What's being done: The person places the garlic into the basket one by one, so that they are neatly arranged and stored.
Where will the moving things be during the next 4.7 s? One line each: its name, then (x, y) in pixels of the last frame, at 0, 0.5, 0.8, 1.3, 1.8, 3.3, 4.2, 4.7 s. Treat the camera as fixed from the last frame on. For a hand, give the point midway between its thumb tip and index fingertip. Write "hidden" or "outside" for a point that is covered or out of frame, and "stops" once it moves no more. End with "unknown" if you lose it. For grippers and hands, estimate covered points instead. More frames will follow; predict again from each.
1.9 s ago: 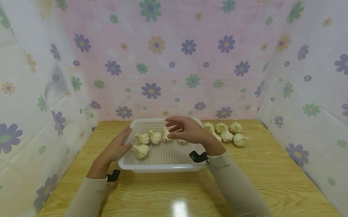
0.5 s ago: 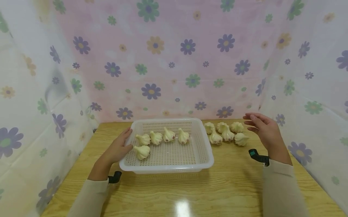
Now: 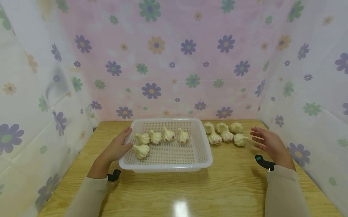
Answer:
white garlic bulb: (240, 140) (240, 140) (239, 140) (240, 138) (240, 131) (214, 121) (183, 125) (168, 135)
right hand: (258, 129) (248, 136) (246, 137) (249, 134) (247, 128) (218, 119) (187, 122) (171, 133)

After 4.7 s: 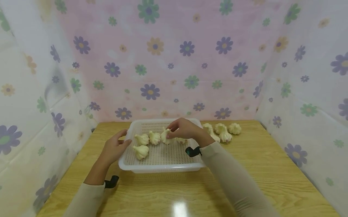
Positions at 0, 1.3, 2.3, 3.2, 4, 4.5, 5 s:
white garlic bulb: (167, 136) (159, 147) (157, 148) (155, 147) (154, 149) (155, 147) (155, 146)
right hand: (169, 134) (162, 143) (159, 146) (159, 147) (163, 152) (163, 149) (163, 138)

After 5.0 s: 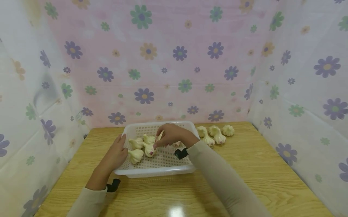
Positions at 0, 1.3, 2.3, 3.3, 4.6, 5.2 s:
white garlic bulb: (220, 138) (220, 138) (220, 138) (219, 138) (221, 134) (219, 126)
right hand: (158, 142) (213, 126) (231, 136) (226, 137) (227, 133) (226, 125)

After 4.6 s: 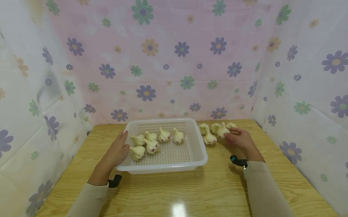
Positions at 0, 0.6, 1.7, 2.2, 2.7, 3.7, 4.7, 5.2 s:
white garlic bulb: (223, 131) (221, 124) (204, 123) (193, 122) (180, 126) (168, 144) (164, 146) (165, 146)
right hand: (230, 131) (228, 123) (212, 122) (201, 121) (188, 124) (174, 140) (171, 143) (172, 139)

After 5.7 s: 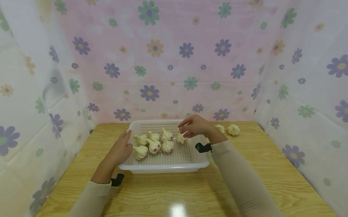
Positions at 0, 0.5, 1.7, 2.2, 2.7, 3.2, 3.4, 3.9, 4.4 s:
white garlic bulb: (213, 140) (213, 140) (213, 140) (212, 141) (212, 141) (212, 139) (212, 137) (213, 132) (215, 127)
right hand: (182, 128) (200, 121) (222, 130) (218, 136) (216, 136) (217, 135) (217, 133) (219, 128) (219, 122)

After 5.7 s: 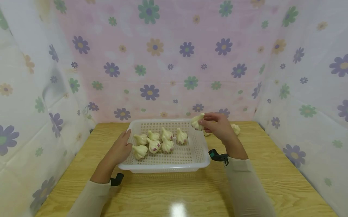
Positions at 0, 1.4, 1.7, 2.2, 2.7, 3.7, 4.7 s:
white garlic bulb: (198, 123) (178, 140) (178, 141) (178, 145) (177, 147) stops
right hand: (205, 117) (181, 137) (182, 139) (183, 143) (183, 144) (182, 143) (188, 127)

